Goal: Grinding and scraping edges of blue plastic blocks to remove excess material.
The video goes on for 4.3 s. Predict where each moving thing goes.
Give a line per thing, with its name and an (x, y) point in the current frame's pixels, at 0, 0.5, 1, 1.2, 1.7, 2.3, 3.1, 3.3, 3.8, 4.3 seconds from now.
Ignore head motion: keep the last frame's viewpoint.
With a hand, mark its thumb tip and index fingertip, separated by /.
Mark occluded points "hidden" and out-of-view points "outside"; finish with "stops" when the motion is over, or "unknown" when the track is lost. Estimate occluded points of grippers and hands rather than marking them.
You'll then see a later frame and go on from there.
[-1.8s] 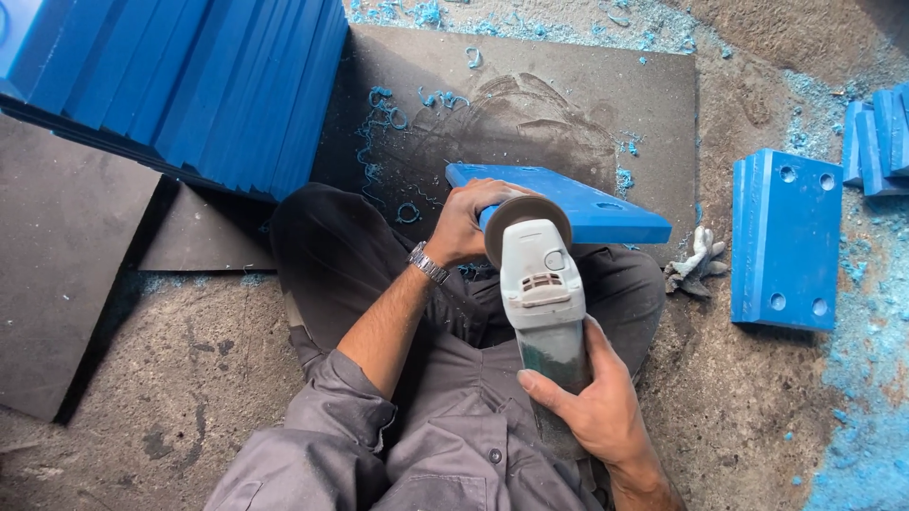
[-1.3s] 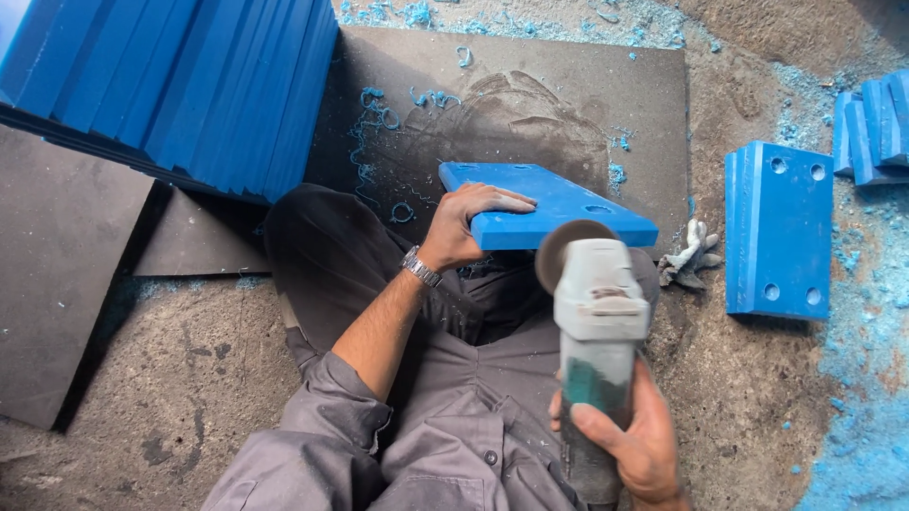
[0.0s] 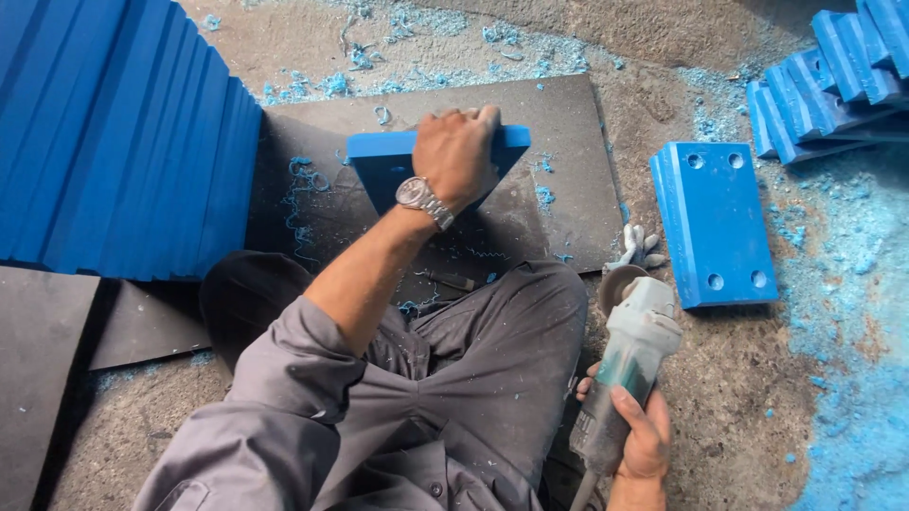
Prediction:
blue plastic block with four holes: (433, 168) (446, 227) (441, 225) (437, 228) (435, 231) (434, 229) (434, 230) (432, 231) (428, 228) (436, 231)
angle grinder: (625, 366) (595, 344) (592, 292) (586, 280) (581, 274) (483, 273) (466, 275) (556, 276) (539, 277) (390, 286)
left hand: (484, 151)/(486, 129) (372, 240)/(367, 212) (367, 247)/(361, 220) (362, 252)/(354, 224) (359, 251)/(351, 223) (357, 251)/(351, 224) (359, 250)/(353, 225) (359, 251)/(353, 226) (357, 250)/(347, 227) (346, 251)/(346, 228)
right hand: (620, 391)/(610, 361) (583, 360)/(578, 343) (570, 299)/(587, 281) (564, 284)/(584, 268) (557, 280)/(578, 263) (463, 294)/(488, 265) (445, 296)/(471, 263) (531, 278)/(551, 265) (519, 287)/(535, 268) (372, 312)/(400, 278)

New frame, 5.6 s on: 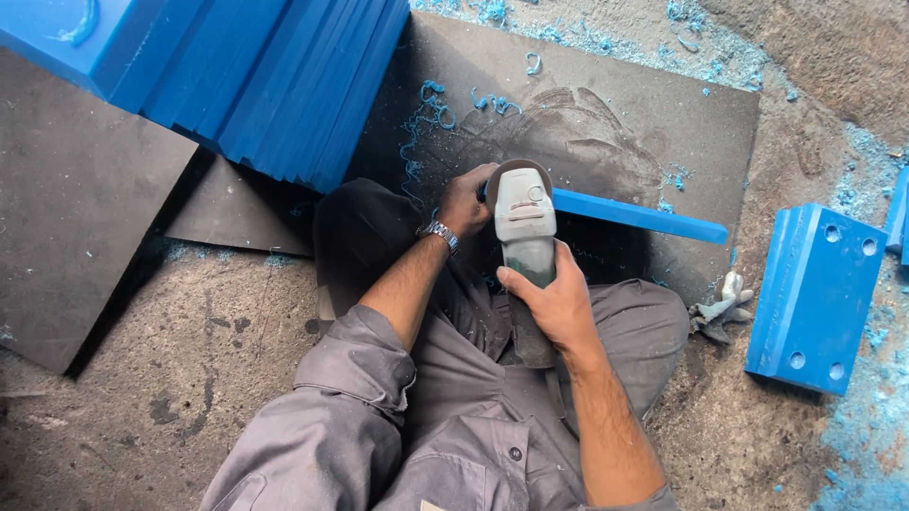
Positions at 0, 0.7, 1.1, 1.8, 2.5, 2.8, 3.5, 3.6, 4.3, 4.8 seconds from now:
blue plastic block with four holes: (596, 210) (600, 210) (598, 214) (598, 195) (684, 170) (668, 201) (645, 211) stops
angle grinder: (527, 253) (531, 267) (711, 302) (714, 415) (745, 439) (748, 411) (726, 360) (728, 362) (662, 328) (684, 340)
left hand: (496, 193)/(501, 166) (503, 202)/(507, 177) (508, 201)/(516, 181) (639, 217)/(658, 186) (705, 191)/(716, 148) (621, 206)/(630, 179) (588, 230)/(598, 203) (587, 226)/(598, 204) (593, 224)/(599, 205) (594, 233)/(599, 203)
right hand: (500, 272)/(532, 241) (524, 283)/(526, 263) (709, 298)/(695, 289) (724, 412)/(705, 394) (740, 437)/(741, 414) (727, 415)/(738, 389) (685, 362)/(707, 352) (686, 363)/(712, 348) (626, 346)/(666, 311) (640, 352)/(669, 328)

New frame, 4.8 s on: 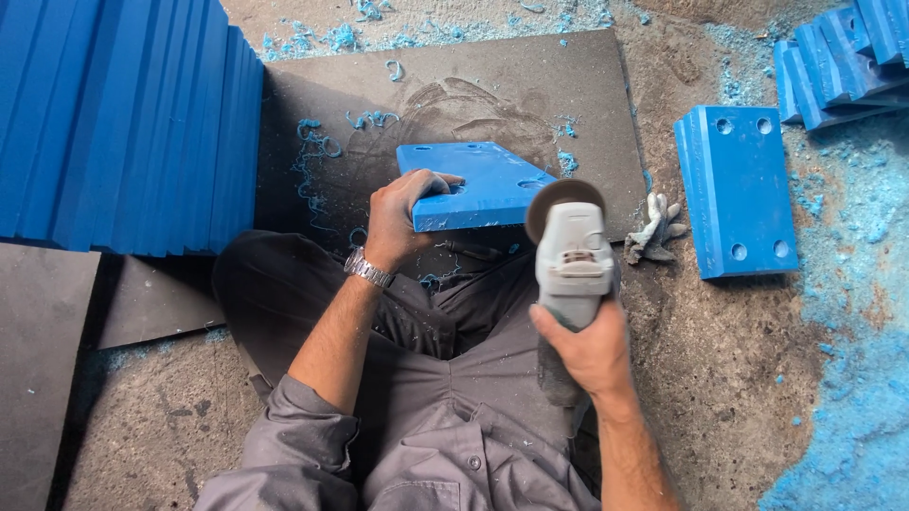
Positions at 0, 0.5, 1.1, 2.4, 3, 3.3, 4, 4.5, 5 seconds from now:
blue plastic block with four holes: (483, 182) (485, 183) (477, 184) (483, 181) (479, 128) (511, 145) (487, 190) stops
angle grinder: (571, 287) (615, 298) (463, 293) (666, 327) (661, 360) (666, 365) (618, 337) (444, 292) (479, 276)
left hand: (455, 220)/(442, 192) (452, 213)/(442, 191) (459, 220)/(441, 192) (453, 223)/(447, 202) (531, 121)/(544, 99) (461, 156)/(443, 116) (409, 220)/(403, 187) (416, 221)/(397, 192) (403, 218)/(398, 193)
right hand: (533, 314)/(557, 281) (581, 312)/(592, 295) (438, 330)/(472, 284) (653, 317)/(654, 302) (660, 351)/(656, 337) (654, 355)/(651, 342) (598, 344)/(598, 329) (421, 317)/(438, 274) (457, 290)/(465, 267)

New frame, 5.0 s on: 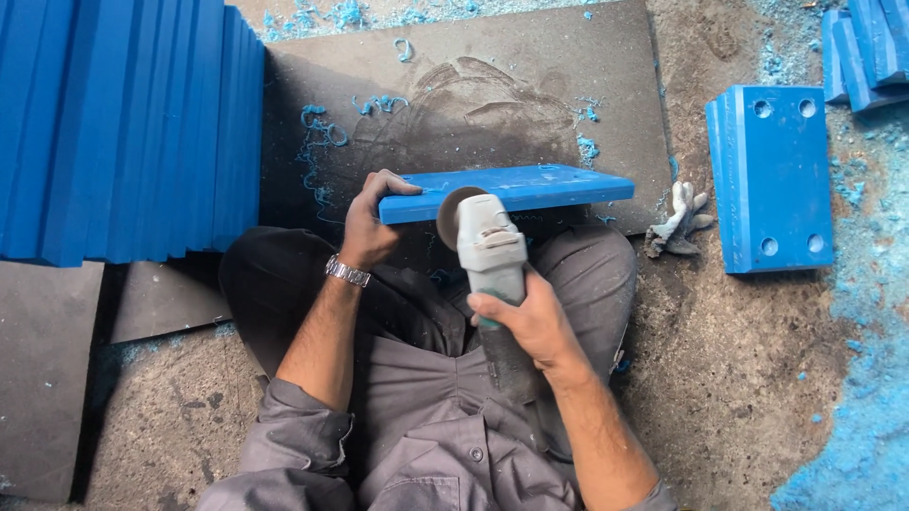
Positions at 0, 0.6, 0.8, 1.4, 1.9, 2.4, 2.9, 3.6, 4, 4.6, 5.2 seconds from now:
blue plastic block with four holes: (504, 190) (504, 196) (498, 198) (482, 197) (490, 198) (499, 208) (474, 187) (472, 178) (466, 176) stops
angle grinder: (497, 287) (716, 306) (687, 348) (683, 378) (676, 368) (673, 386) stops
small hand scraper: (488, 249) (488, 249) (488, 249) (488, 249) (488, 249) hidden hidden (426, 212) (410, 205) (420, 232) (430, 209)
left hand: (419, 217)/(415, 192) (420, 217)/(413, 194) (420, 224)/(412, 194) (397, 215)/(399, 193) (405, 219)/(407, 195) (453, 233)/(473, 205) (445, 231)/(472, 202) (412, 243)/(373, 209) (426, 247)/(376, 201) stops
right hand: (473, 301)/(482, 273) (715, 313)/(705, 295) (672, 358)/(684, 342) (646, 391)/(704, 381) (639, 379)/(680, 363) (585, 293)/(588, 284) (488, 261)/(487, 256) (426, 218)/(429, 203) (420, 208)/(419, 205) (423, 233)/(435, 231) (429, 206)/(443, 195)

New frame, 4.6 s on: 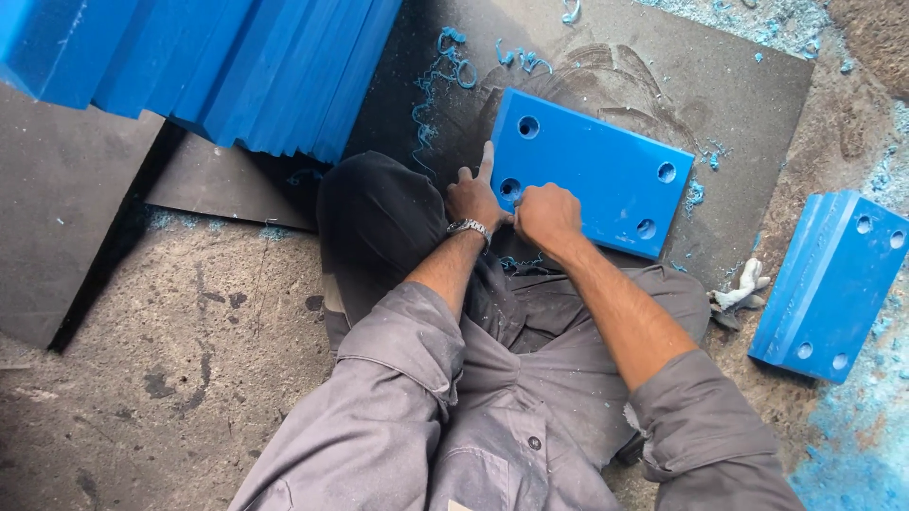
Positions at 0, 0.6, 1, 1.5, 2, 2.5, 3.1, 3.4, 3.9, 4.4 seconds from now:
blue plastic block with four holes: (587, 173) (590, 170) (583, 169) (581, 172) (576, 172) (578, 180) (568, 171) stops
small hand scraper: (520, 207) (543, 190) (545, 120) (543, 123) (509, 124) (637, 127) (668, 150) (676, 169) (650, 158) (691, 192)
left hand: (511, 221)/(490, 142) (514, 221)/(488, 145) (522, 222)/(510, 145) (521, 225)/(509, 150) (513, 221)/(507, 151) (517, 219)/(523, 158) (541, 237)/(571, 187) (540, 239)/(572, 189) (542, 235)/(570, 188) (539, 231)/(571, 190)
right hand: (520, 208)/(530, 211) (540, 185)/(557, 180) (539, 132)/(550, 122) (542, 129)/(561, 127) (513, 123)/(522, 111) (612, 136)/(632, 141) (653, 160)/(666, 151) (665, 173)/(680, 175) (647, 160)/(659, 153) (676, 201)/(686, 198)

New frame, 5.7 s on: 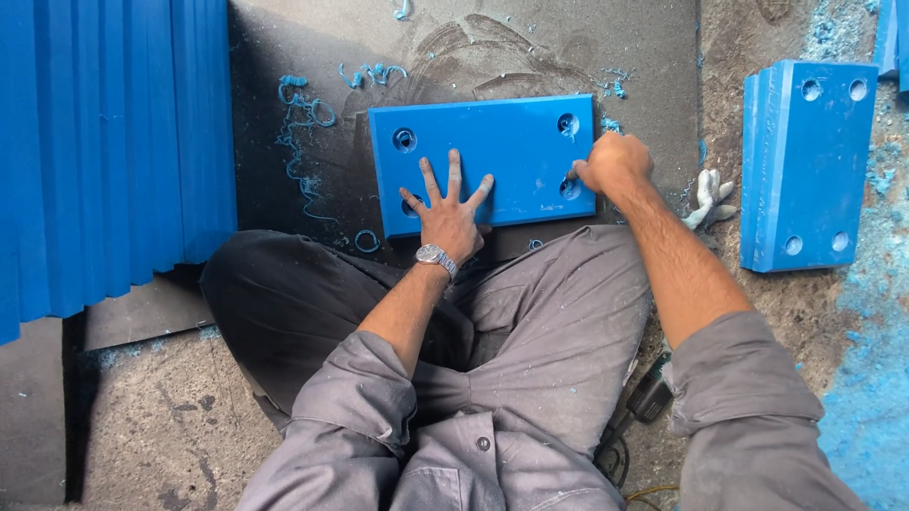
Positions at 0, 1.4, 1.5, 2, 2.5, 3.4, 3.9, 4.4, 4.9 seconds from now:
blue plastic block with four holes: (483, 165) (513, 162) (529, 171) (592, 179) (515, 292) outside outside outside hidden
small hand scraper: (577, 173) hidden hidden (469, 245) stops
left hand: (487, 236)/(493, 180) (411, 184)/(396, 188) (411, 186)/(401, 189) (401, 179)/(387, 147) (286, 338)/(255, 323) outside outside outside (559, 202)/(564, 187)
right hand: (574, 169)/(600, 162) (606, 185)/(646, 181) (627, 194)/(673, 188) (706, 217)/(748, 212) (644, 250)/(667, 220) outside (231, 246)/(220, 214) (357, 262)/(354, 251) (416, 485)/(407, 476)

